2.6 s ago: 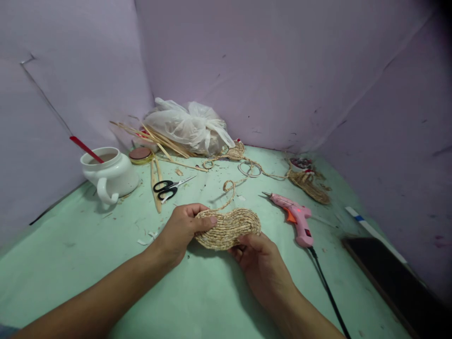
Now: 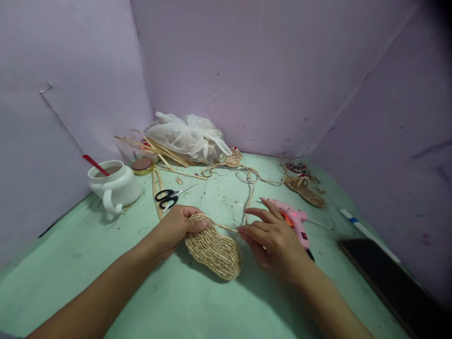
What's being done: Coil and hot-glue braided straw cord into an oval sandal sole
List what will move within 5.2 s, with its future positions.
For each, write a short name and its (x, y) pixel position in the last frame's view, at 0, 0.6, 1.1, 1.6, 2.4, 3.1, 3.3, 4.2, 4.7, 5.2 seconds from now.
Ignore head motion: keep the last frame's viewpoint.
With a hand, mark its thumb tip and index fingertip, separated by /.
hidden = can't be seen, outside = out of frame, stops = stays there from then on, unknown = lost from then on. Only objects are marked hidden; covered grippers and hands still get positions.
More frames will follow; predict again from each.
coiled straw sandal sole: (213, 249) (211, 248) (213, 251) (224, 229) (225, 234) (226, 235) (226, 234) (228, 232) (228, 232) (227, 236)
braided straw cord: (249, 197) (251, 199) (248, 199) (233, 197) stops
left hand: (215, 224)/(210, 229) (212, 222)/(208, 225) (214, 227)/(211, 229) (214, 216)/(210, 215) (212, 211)/(212, 218) (215, 218)/(212, 222) (216, 218)/(212, 223) (204, 201)/(221, 220) (211, 210)/(218, 223) (220, 226)/(217, 226)
right hand: (248, 235)/(234, 236) (247, 243)/(221, 236) (248, 240)/(231, 233) (233, 239)/(237, 218) (233, 240)/(236, 222) (233, 240)/(236, 223) (233, 239)/(235, 223) (235, 237)/(238, 222) (234, 235)/(237, 220) (236, 231)/(238, 222)

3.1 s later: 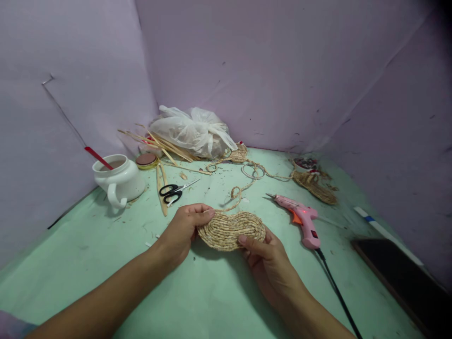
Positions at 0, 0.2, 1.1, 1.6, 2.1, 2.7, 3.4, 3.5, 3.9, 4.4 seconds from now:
left hand: (220, 213)/(217, 218) (221, 213)/(216, 219) (209, 196)/(226, 215) (215, 205)/(223, 219) (225, 222)/(222, 222) (231, 227)/(226, 227) (228, 223)/(223, 223) (227, 223)/(221, 224) (227, 223)/(222, 221) (227, 223)/(222, 220)
right hand: (239, 237)/(241, 219) (239, 236)/(241, 219) (240, 234)/(244, 218) (240, 232)/(243, 216) (242, 227)/(244, 218) (243, 233)/(247, 220) stops

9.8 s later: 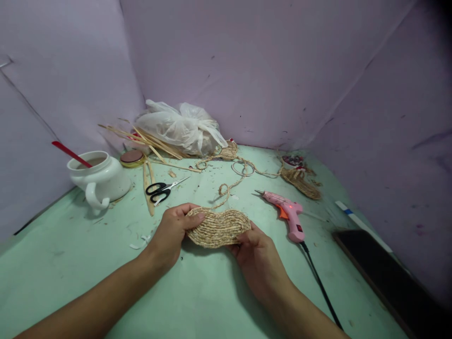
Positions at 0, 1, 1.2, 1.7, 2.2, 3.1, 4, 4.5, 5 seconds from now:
right hand: (236, 238)/(231, 218) (237, 243)/(232, 220) (236, 243)/(233, 219) (246, 233)/(240, 218) (241, 233)/(238, 218) (237, 233)/(239, 220) (239, 231)/(239, 219) stops

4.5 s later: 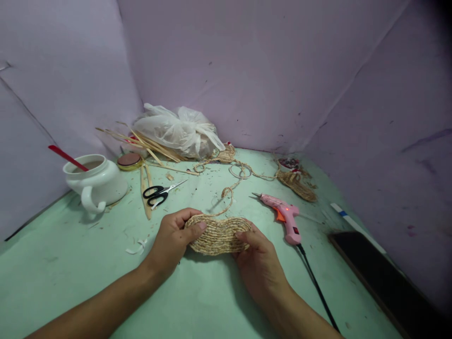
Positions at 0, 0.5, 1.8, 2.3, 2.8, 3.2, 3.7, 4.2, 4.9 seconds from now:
coiled straw sandal sole: (219, 235) (219, 236) (220, 237) (220, 238) (221, 268) (218, 242) (217, 240) (208, 222) (208, 225)
pink hot glue gun: (284, 212) (284, 212) (284, 212) (284, 212) (284, 212) (285, 212) (290, 201) (284, 217) (281, 221)
left hand: (209, 224)/(208, 223) (209, 225)/(207, 223) (211, 227)/(209, 226) (211, 228)/(209, 226) (209, 254)/(208, 255) (207, 234)/(205, 237) (205, 231)/(204, 235) (195, 219)/(199, 224) (195, 223)/(202, 226)
right hand: (236, 234)/(236, 224) (236, 231)/(236, 225) (237, 227)/(242, 228) (239, 226)/(243, 230) (261, 216)/(253, 203) (286, 237)/(295, 229) (286, 202)/(285, 202) (287, 234)/(275, 239) (284, 234)/(278, 248)

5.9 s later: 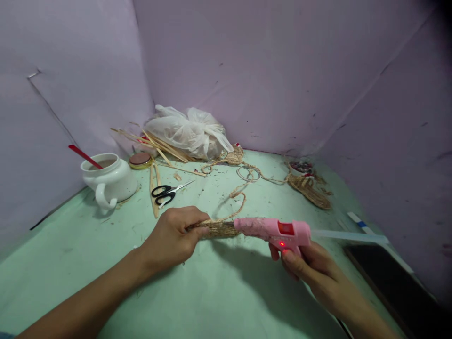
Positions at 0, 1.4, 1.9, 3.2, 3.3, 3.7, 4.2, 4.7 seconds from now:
coiled straw sandal sole: (214, 230) (216, 230) (215, 255) (218, 256) (220, 255) (229, 270) (233, 264) (234, 274)
pink hot glue gun: (280, 234) (304, 207) (294, 213) (299, 217) stops
braided straw cord: (237, 192) (237, 192) (237, 192) (254, 195) (254, 193) (254, 190) (253, 193) (254, 194)
left hand: (204, 228)/(211, 232) (207, 225)/(206, 225) (203, 246)/(201, 245) (203, 238)/(209, 226) (201, 248)/(213, 232) (202, 278)/(222, 237) (204, 269)/(224, 241) (223, 301)/(222, 262)
right hand: (280, 249)/(276, 260) (307, 215)/(293, 225) (291, 219)/(282, 213) (247, 239)/(230, 237) (246, 237)/(229, 235) (249, 245)/(230, 238) (251, 249)/(231, 242) (249, 255)/(232, 247)

